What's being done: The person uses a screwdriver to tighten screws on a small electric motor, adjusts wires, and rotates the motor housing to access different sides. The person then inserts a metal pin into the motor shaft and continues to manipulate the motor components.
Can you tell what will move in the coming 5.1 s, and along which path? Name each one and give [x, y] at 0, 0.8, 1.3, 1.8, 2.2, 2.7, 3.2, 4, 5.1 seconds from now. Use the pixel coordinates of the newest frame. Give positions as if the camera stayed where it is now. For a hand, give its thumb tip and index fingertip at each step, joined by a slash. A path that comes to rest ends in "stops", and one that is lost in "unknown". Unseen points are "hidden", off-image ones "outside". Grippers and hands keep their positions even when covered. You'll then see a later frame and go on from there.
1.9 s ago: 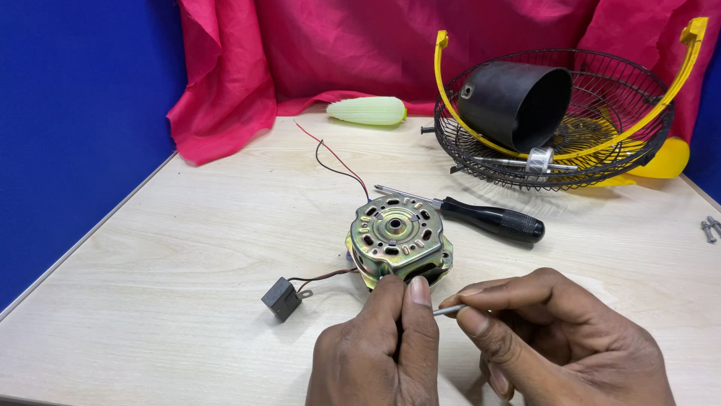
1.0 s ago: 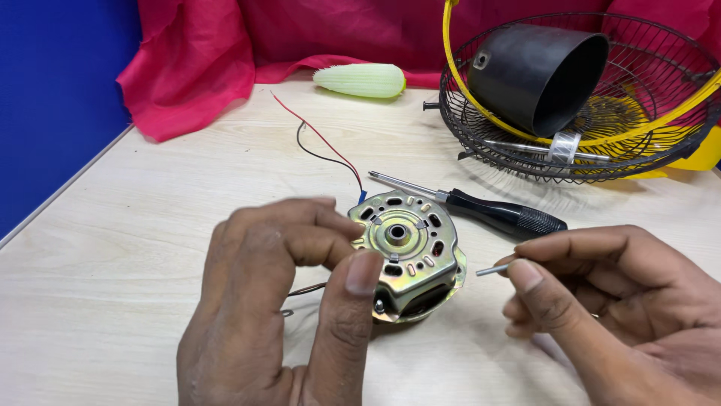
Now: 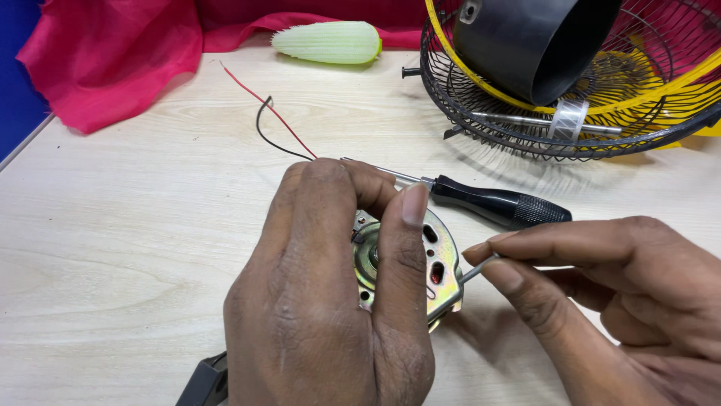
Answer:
small metal electric motor with wires: [400, 271] [409, 270] [431, 262] [436, 270] [410, 279] [415, 260] [405, 262] [405, 272] [412, 270]
thin silver bolt: [478, 268] [492, 267] [509, 273] [516, 270] [534, 233] [515, 212] [475, 232] [449, 214] [466, 225]
left hand: [412, 187]/[392, 197] [234, 158]/[287, 176] unknown
right hand: [505, 264]/[525, 243] [522, 284]/[510, 256] [546, 269]/[541, 246] [562, 263]/[544, 255] [595, 231]/[564, 213] [572, 201]/[554, 187] [521, 236]/[502, 229] [483, 231]/[489, 212] [500, 244]/[475, 205]

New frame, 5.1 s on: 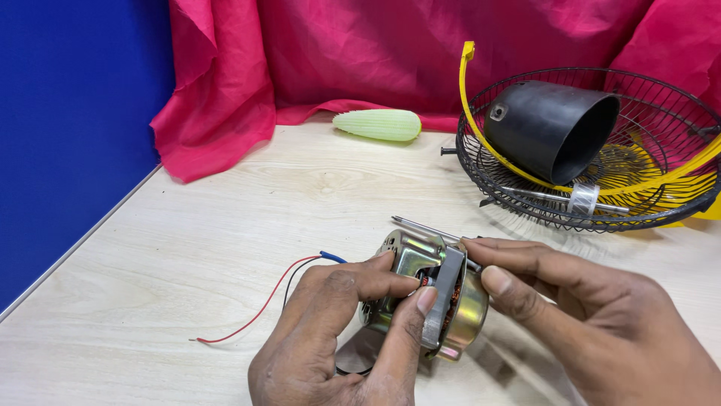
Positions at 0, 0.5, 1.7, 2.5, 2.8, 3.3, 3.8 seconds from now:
small metal electric motor with wires: [428, 293] [431, 298] [441, 295] [457, 303] [461, 308] [433, 318] [438, 300]
thin silver bolt: [473, 266] [480, 267] [490, 268] [497, 272] [498, 271] [444, 265] hidden
left hand: [423, 299]/[409, 278] [427, 299]/[412, 281] [423, 295]/[411, 280] [472, 283]/[453, 294] [438, 325]/[419, 308] [408, 333]/[393, 310] [379, 257]/[380, 230]
right hand: [500, 282]/[481, 251] [503, 278]/[493, 264] [513, 276]/[500, 262] [534, 287]/[532, 277] [534, 284]/[537, 256] [494, 282]/[480, 256] [480, 307]/[477, 257]

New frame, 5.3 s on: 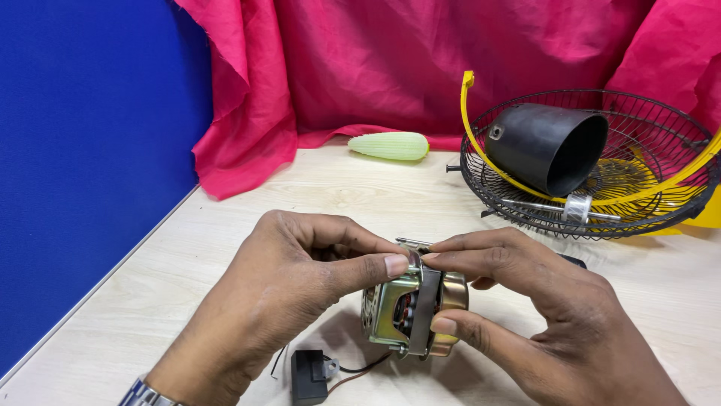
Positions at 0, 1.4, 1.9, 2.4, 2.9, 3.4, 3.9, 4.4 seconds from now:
thin silver bolt: [413, 270] [405, 282] [405, 288] [404, 288] [405, 285] [403, 284] stops
left hand: [405, 263]/[407, 259] [389, 287]/[386, 274] [382, 298]/[382, 285] [391, 301]/[379, 278] [393, 303]/[380, 279] [380, 288]/[373, 279] [371, 300]/[375, 280] [374, 322]/[390, 270]
right hand: [443, 331]/[433, 265] [455, 299]/[450, 282] [446, 298]/[450, 291] [445, 296]/[447, 287] [444, 293]/[447, 281] [446, 291]/[440, 268] [446, 294]/[442, 270] [442, 289]/[451, 286]

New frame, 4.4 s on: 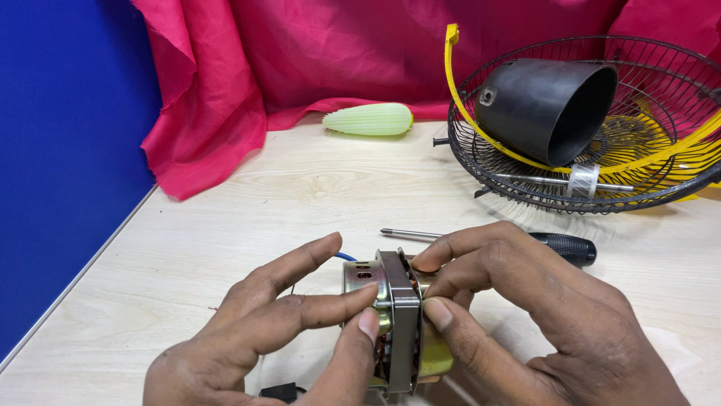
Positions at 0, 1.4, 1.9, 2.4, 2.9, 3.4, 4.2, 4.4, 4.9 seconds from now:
tiny metal nut: hidden hidden hidden hidden [378, 316] [380, 313] [384, 304] stops
left hand: [356, 354]/[371, 288] [354, 317]/[355, 297] [370, 304]/[360, 282] [365, 321]/[361, 298] [370, 336]/[362, 310] [371, 334]/[365, 299] [375, 321]/[371, 300] [374, 320]/[370, 303] [372, 327]/[375, 294]

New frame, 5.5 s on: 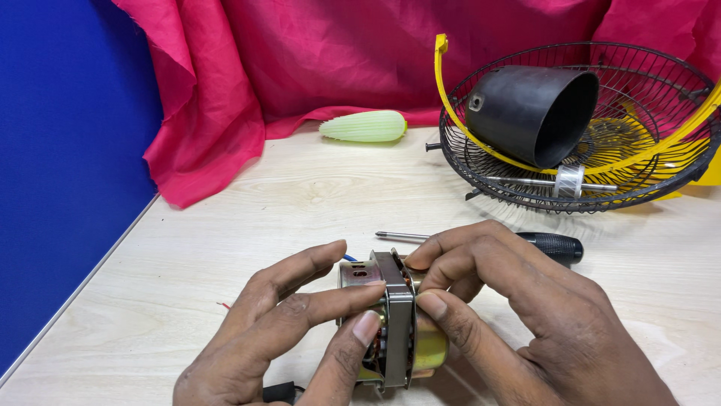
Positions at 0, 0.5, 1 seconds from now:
left hand: [365, 325]/[369, 299] [369, 321]/[364, 297] [381, 325]/[357, 301]

